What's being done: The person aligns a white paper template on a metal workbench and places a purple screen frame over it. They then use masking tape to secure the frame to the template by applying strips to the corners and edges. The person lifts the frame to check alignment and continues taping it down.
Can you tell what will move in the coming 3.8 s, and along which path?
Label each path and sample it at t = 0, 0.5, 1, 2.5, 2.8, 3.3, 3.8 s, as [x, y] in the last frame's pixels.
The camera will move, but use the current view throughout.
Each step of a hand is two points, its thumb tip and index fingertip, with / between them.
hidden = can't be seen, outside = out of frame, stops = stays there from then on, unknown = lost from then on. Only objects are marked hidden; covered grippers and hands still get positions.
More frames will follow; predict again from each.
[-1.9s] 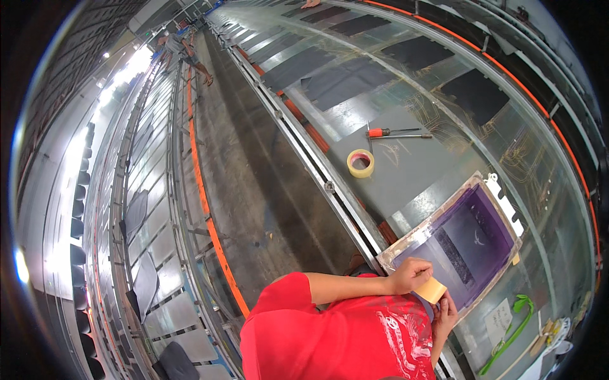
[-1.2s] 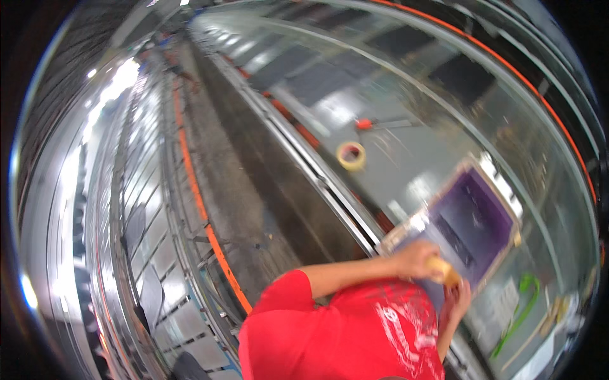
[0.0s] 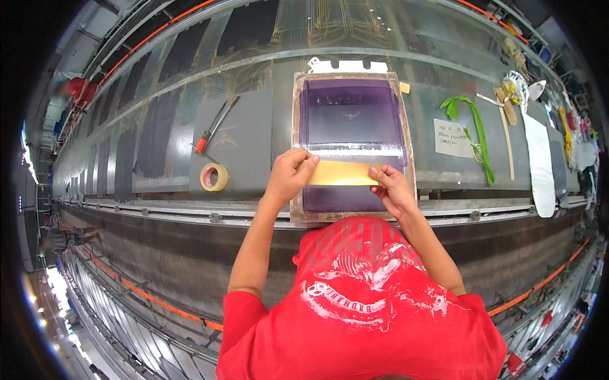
tan tape roll: [304, 169] [297, 137] [321, 139] stops
folded tan tape piece: [344, 174] [459, 149] [373, 184] [361, 193] stops
left hand: [317, 161]/[314, 161] [302, 144]/[295, 134] [335, 167]/[331, 148] [344, 218]/[359, 199] [344, 218]/[359, 200] [344, 216]/[358, 205] [354, 197]/[355, 192]
right hand: [373, 169]/[372, 170] [474, 161]/[477, 158] [374, 202]/[371, 196] [365, 194]/[374, 176] [365, 194]/[373, 175] [366, 186]/[380, 172] [365, 198]/[361, 189]

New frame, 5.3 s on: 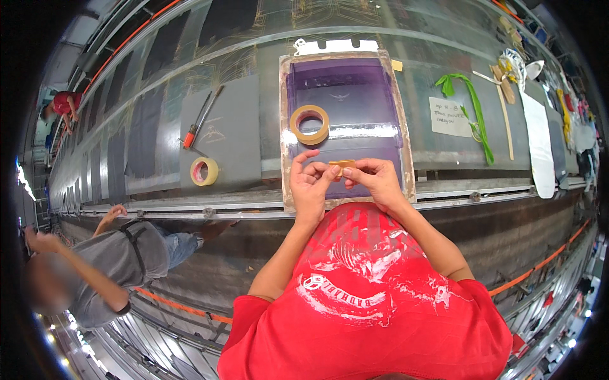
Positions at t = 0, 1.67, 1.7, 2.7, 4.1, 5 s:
folded tan tape piece: [342, 167] [336, 162] [332, 155] [329, 155] [339, 166] [337, 162]
left hand: [336, 169]/[316, 149] [326, 174]/[324, 166] [323, 173]/[321, 166] [323, 168]/[316, 168] [323, 162]/[327, 145] [332, 178]/[323, 178]
right hand: [346, 173]/[343, 167] [347, 167]/[344, 160] [346, 169]/[342, 161] [338, 158]/[339, 146] [351, 175]/[349, 168] [347, 175]/[348, 167]

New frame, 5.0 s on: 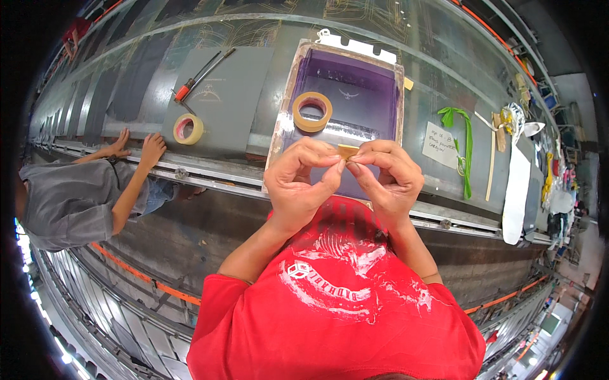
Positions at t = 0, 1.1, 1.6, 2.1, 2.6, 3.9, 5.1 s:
tan tape roll: [311, 111] [311, 111] [311, 111] [311, 111] [311, 111] [318, 142] [330, 173]
folded tan tape piece: [347, 151] [339, 139] [342, 144] [344, 142] [360, 165] hidden [368, 366]
left hand: [337, 166]/[331, 162] [336, 147]/[336, 135] [334, 148]/[334, 143] [332, 145]/[332, 135] [328, 165]/[327, 158] outside [342, 198]/[326, 183]
right hand: [352, 166]/[357, 159] [347, 144]/[342, 138] [345, 149]/[344, 142] [343, 148]/[342, 140] [356, 170]/[360, 134] [328, 162]/[336, 145] [351, 181]/[343, 159]

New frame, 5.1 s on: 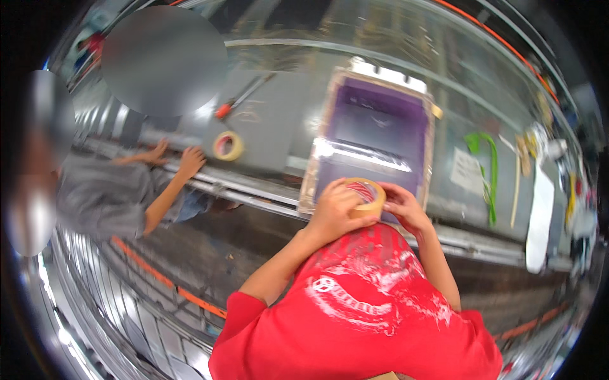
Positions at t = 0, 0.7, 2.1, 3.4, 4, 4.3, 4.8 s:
tan tape roll: [364, 198] [366, 207] [371, 195] [357, 186] [354, 184] [325, 149] [334, 166]
tan tape strip: hidden hidden hidden [386, 203] [382, 203] [464, 217] [413, 212]
left hand: [374, 221]/[360, 207] [371, 224]/[361, 209] [375, 201]/[365, 188] [364, 194]/[356, 182] [365, 185]/[358, 180] [327, 144]/[320, 142] [340, 183]/[336, 171]
right hand: [382, 206]/[377, 185] [380, 215]/[374, 193] [378, 186]/[369, 170] [405, 209]/[404, 209] [406, 211]/[403, 214] [472, 233]/[469, 230] [433, 218]/[428, 217]

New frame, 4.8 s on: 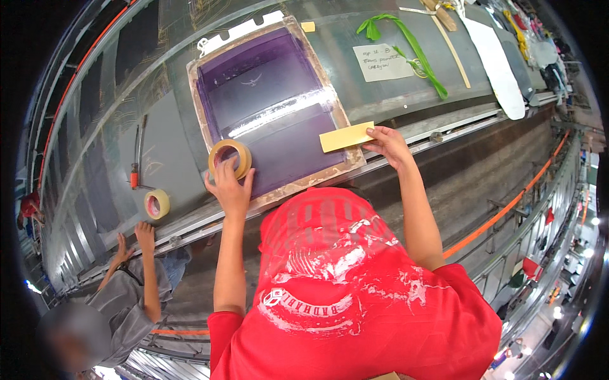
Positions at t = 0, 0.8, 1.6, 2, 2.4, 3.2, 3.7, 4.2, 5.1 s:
folded tan tape piece: [386, 376] [386, 376] [386, 376] [350, 351] [373, 144] [335, 134] [336, 133] [338, 133] hidden
tan tape strip: [346, 137] [349, 131] [334, 135] [326, 136] [330, 137] [316, 136] [321, 136] [330, 139] [345, 128]
left hand: [250, 167]/[238, 160] [319, 155]/[318, 142] [324, 135]/[326, 127] [319, 135]/[325, 129] [323, 137]/[331, 129] [319, 134]/[325, 126] [329, 139]/[330, 126] [328, 141]/[334, 121] [339, 158]/[343, 137]
right hand: [369, 129]/[366, 130] [371, 123]/[367, 125] [338, 131]/[338, 113] outside [397, 155]/[399, 147] [342, 135]/[344, 138] [343, 134]/[345, 136] stops

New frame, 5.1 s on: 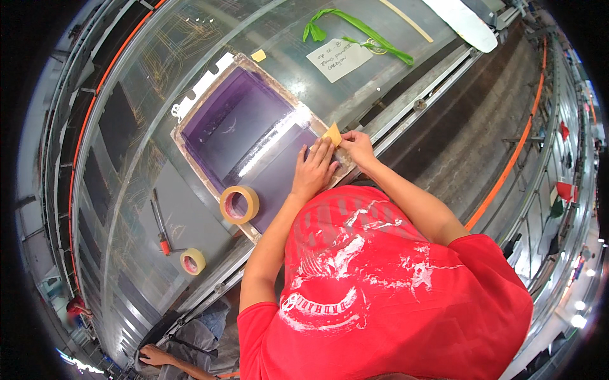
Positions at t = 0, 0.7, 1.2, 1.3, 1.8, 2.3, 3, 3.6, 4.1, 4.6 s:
tan tape strip: [331, 135] [334, 137] [317, 156] [317, 155] [318, 155] [318, 154] [325, 146] [340, 132] [342, 132] [343, 138]
left hand: [336, 164]/[332, 144] [334, 161]/[323, 138] [319, 155]/[319, 152] [319, 156]/[319, 153] [319, 156]/[319, 152] [318, 157]/[320, 152] [325, 154]/[322, 134] [337, 163]/[332, 141] [342, 168]/[337, 144] [342, 165]/[331, 136]
right hand: [337, 139]/[338, 139] [341, 134]/[341, 135] [340, 157]/[338, 146] [338, 149]/[339, 140] [338, 139]/[341, 136] [335, 140]/[338, 140] [334, 139]/[340, 125] [348, 138]/[342, 134] [342, 134]/[343, 136] [347, 134]/[345, 135]

